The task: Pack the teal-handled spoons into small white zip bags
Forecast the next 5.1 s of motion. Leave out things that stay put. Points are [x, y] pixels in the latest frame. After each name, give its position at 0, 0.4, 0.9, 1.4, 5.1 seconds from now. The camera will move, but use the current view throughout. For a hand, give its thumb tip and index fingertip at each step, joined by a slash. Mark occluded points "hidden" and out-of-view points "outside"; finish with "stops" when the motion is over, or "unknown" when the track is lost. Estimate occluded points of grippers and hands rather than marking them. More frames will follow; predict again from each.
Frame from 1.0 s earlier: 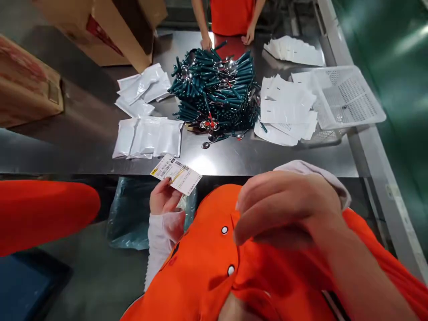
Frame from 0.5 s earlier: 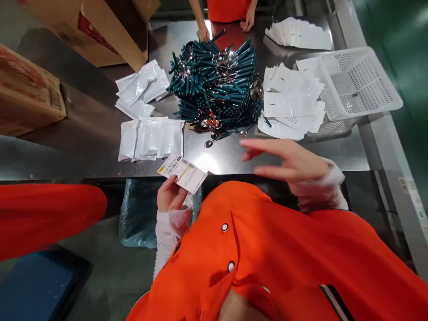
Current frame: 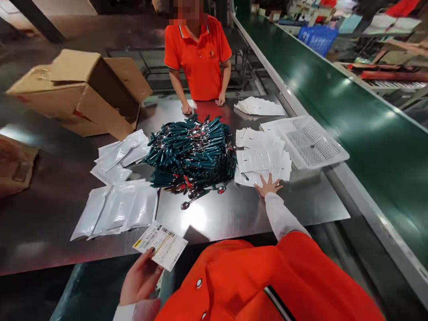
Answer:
stack of white shipping labels: [160, 245] [198, 232] [210, 224] [205, 244] outside
left hand: [154, 247]/[159, 231] [195, 230]/[193, 224] [207, 229]/[204, 225] unknown
right hand: [255, 184]/[262, 175] [253, 165]/[259, 158] unknown

